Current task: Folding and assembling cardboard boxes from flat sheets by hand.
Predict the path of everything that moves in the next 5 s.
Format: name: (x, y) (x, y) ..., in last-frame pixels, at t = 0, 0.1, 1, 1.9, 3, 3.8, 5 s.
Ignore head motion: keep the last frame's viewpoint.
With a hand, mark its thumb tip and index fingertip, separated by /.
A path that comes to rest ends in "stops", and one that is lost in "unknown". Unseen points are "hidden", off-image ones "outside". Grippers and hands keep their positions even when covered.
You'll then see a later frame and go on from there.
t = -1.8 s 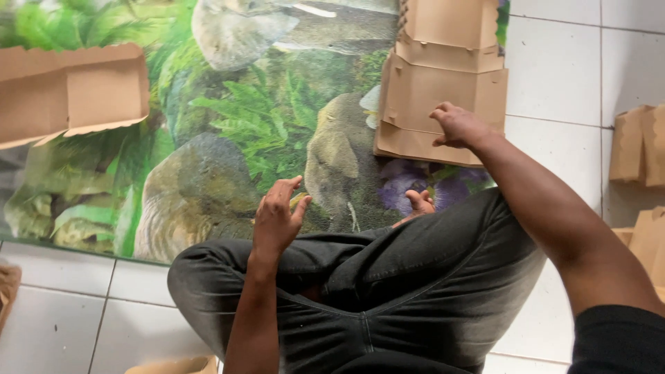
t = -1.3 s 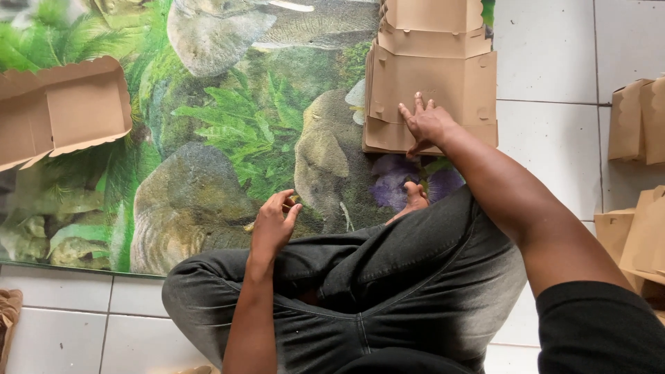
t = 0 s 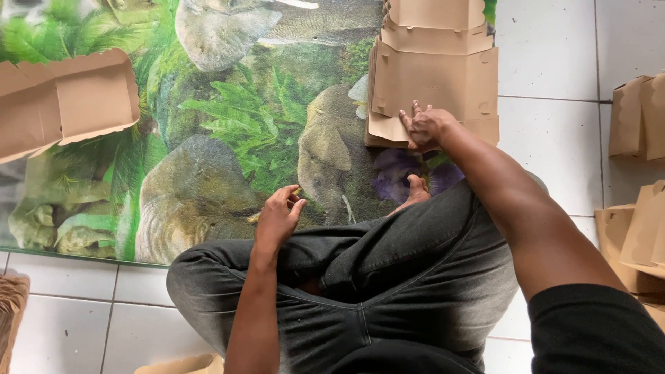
brown cardboard box blank with scalloped lid: (434, 58) (435, 58) (437, 54) (441, 51) (440, 52) (440, 52) (442, 32)
left hand: (304, 201)/(299, 188) (304, 201)/(298, 188) (387, 173)/(385, 153) (392, 128)/(383, 123) (389, 134)/(383, 129) (382, 143)/(368, 139) (429, 148)/(426, 124)
right hand: (413, 146)/(404, 113) (412, 142)/(405, 115) (407, 119)/(410, 118) (400, 142)/(403, 125) (394, 147)/(396, 132) (400, 132)/(403, 126) (457, 55)/(450, 54)

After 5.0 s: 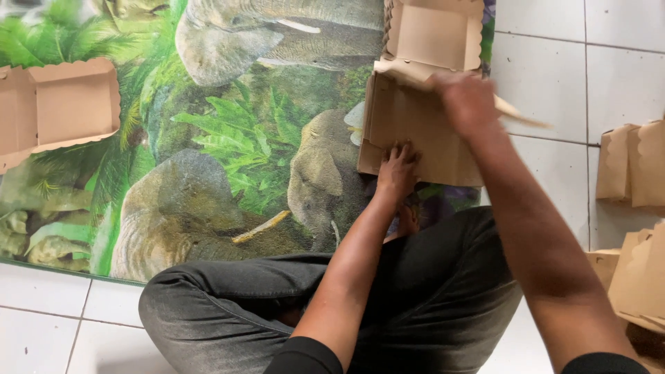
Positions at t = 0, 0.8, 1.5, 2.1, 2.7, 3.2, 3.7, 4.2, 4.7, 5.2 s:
brown cardboard box blank with scalloped lid: (436, 71) (242, 90) (259, 138) stops
left hand: (420, 178)/(418, 154) (274, 182)/(281, 178) (297, 203)/(291, 195) (325, 231)/(316, 198) (314, 229)/(306, 199) (310, 234)/(311, 204) (311, 238)/(311, 204) (310, 231)/(308, 200) (236, 201)/(208, 200) (249, 206)/(225, 214)
right hand: (451, 92)/(444, 90) (239, 179)/(224, 162) (306, 204)/(303, 196) (339, 195)/(347, 183) (321, 221)/(324, 206) (331, 228)/(324, 198) (334, 223)/(325, 190) (314, 223)/(311, 203) (321, 234)/(299, 204) (318, 235)/(284, 204)

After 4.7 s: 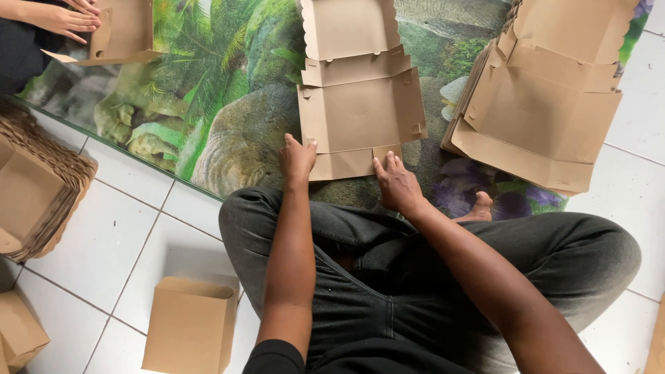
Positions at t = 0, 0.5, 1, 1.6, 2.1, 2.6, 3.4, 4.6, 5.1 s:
left hand: (314, 143)/(288, 136) (326, 150)/(299, 153) (333, 166)/(306, 165) (332, 153)/(298, 143) (317, 145)/(306, 127) (334, 122)/(313, 101) (345, 112)/(333, 94) (341, 131)/(332, 106) (361, 197)/(330, 178)
right hand: (390, 194)/(376, 161) (386, 195)/(363, 156) (376, 183)/(356, 164) (374, 178)/(355, 162) (378, 171)/(374, 158) (392, 109)/(387, 101) (383, 102)/(382, 100) (386, 134)/(386, 121) (408, 182)/(414, 162)

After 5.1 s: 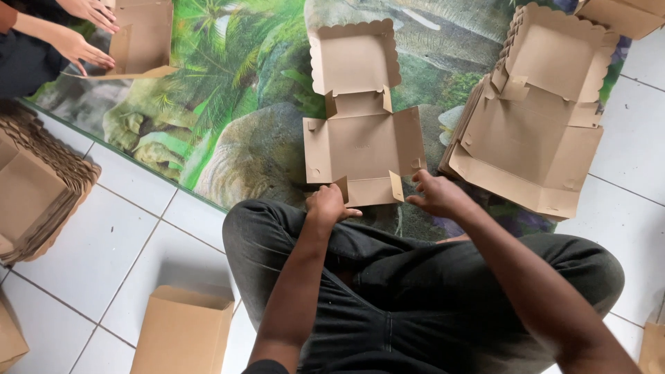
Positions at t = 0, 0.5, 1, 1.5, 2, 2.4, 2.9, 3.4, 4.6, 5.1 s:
brown cardboard box blank with scalloped lid: (361, 116) (361, 117) (360, 130) stops
left hand: (362, 214)/(332, 194) (341, 199)/(333, 194) (328, 180)/(320, 179) (396, 187)/(388, 182) (402, 182)/(398, 182) (401, 181)/(396, 180) (400, 180)/(395, 176) (400, 178)/(396, 174) (400, 185)/(398, 176) (399, 187)/(399, 178)
right hand: (409, 201)/(414, 183) (398, 196)/(400, 178) (400, 186)/(404, 184) (399, 177)/(398, 177) (402, 167)/(408, 167) (415, 180)/(425, 168) (405, 180)/(416, 169) (398, 180)/(410, 167) (397, 183)/(404, 172) (403, 185)/(403, 173)

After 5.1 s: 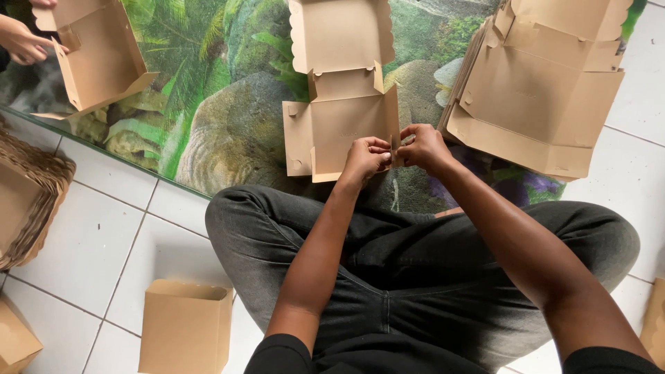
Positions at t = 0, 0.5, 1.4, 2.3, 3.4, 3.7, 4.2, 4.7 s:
left hand: (392, 156)/(391, 146) (391, 160)/(391, 147) (387, 158)/(391, 153) (379, 146)/(380, 137) (313, 169)/(303, 154) (312, 166)/(303, 153) (325, 170)/(319, 162) (330, 173)/(315, 158)
right hand: (395, 155)/(395, 142) (390, 155)/(392, 146) (390, 155)/(389, 148) (394, 152)/(401, 142) (327, 169)/(329, 157) (327, 163)/(333, 155) stops

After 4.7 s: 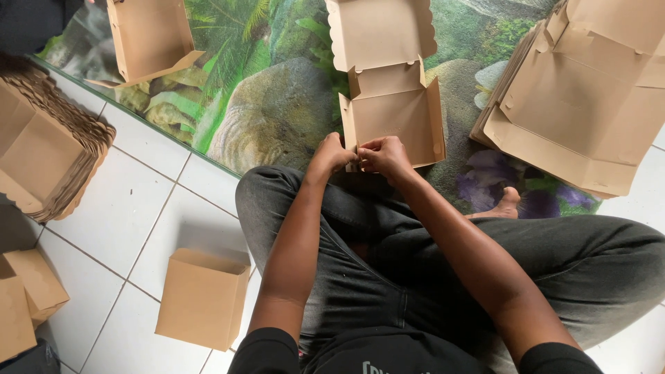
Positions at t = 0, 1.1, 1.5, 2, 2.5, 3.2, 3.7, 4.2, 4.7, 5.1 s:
brown cardboard box blank with scalloped lid: (389, 91) (389, 93) (389, 93) (389, 93) (387, 91) (387, 92) (386, 95) (385, 105) (390, 100) (391, 100)
left hand: (359, 164)/(346, 148) (365, 155)/(350, 148) (359, 156)/(350, 147) (354, 151)/(353, 147) (356, 155)/(353, 150) (354, 159)/(345, 157) (355, 155)/(345, 155) (357, 170)/(343, 167) (364, 103)/(352, 87) (371, 116)/(363, 76)
right hand: (358, 151)/(359, 149) (364, 157)/(355, 153) (364, 156)/(356, 152) (358, 158)/(351, 152) (363, 156)/(353, 156) (380, 138)/(376, 128) (443, 146)/(446, 142) (441, 163)/(440, 164) (431, 99)/(432, 85) (419, 102)/(416, 76)

